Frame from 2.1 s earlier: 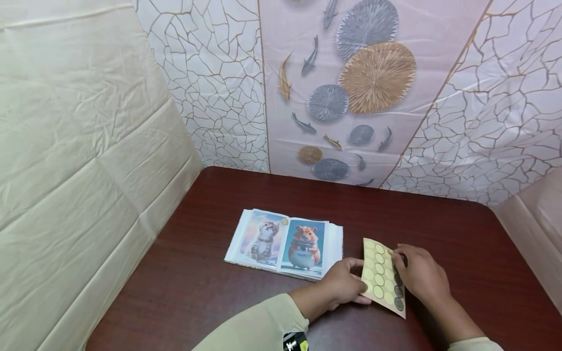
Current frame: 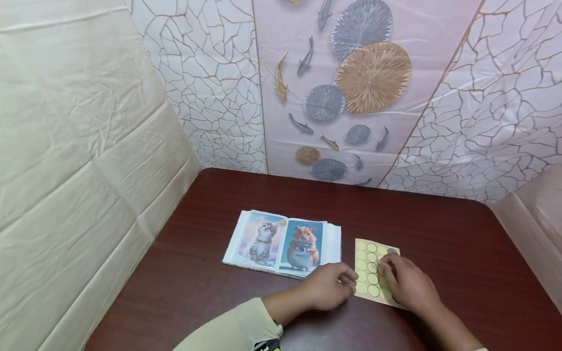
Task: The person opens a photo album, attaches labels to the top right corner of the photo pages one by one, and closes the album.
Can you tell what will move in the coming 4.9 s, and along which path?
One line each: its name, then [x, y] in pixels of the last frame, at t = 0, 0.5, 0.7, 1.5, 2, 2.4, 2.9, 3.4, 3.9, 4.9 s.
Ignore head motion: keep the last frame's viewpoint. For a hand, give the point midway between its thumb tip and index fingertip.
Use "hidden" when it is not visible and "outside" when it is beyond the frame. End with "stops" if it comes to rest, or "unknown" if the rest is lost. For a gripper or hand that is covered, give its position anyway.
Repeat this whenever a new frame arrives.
round gold label sticker: [378, 261] [378, 260] [377, 258] [359, 242] [346, 234] [338, 227] [332, 225] [328, 224] [325, 224] [321, 225]
left hand: [359, 282] [337, 269] [334, 274] unknown
right hand: [384, 262] [384, 260] [384, 258] [367, 244] [355, 235] [346, 229] [339, 226] [334, 225] [332, 223] [328, 226]

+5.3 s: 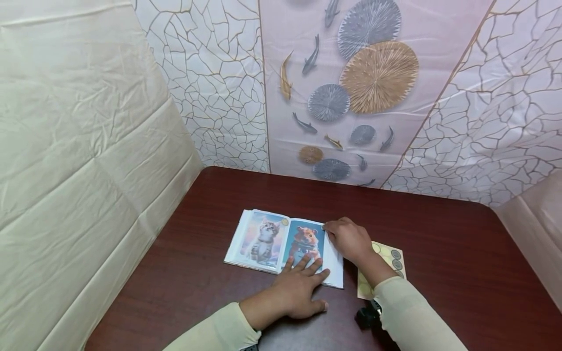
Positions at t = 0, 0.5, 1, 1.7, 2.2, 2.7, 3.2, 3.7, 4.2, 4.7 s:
right hand: [330, 229] [328, 235] [323, 236] [334, 252] [335, 274] [333, 282] [335, 288] stops

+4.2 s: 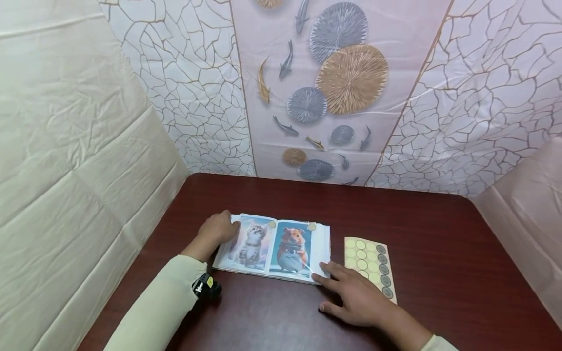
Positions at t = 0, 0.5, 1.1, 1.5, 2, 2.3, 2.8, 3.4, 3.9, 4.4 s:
small photo album: [272, 247] [272, 247] [273, 248] [272, 248] [272, 248] [272, 248] [274, 248] [278, 247] [286, 248] [294, 247]
left hand: [239, 218] [241, 214] [240, 209] [243, 207] [241, 203] [242, 199] [244, 202] [256, 212] [266, 226] [275, 240]
right hand: [321, 288] [321, 288] [322, 288] [322, 288] [324, 290] [332, 290] [338, 295] stops

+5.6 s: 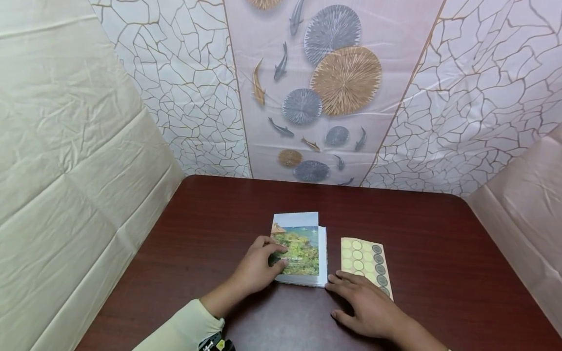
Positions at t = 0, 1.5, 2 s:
right hand: [334, 295] [354, 278] [354, 271]

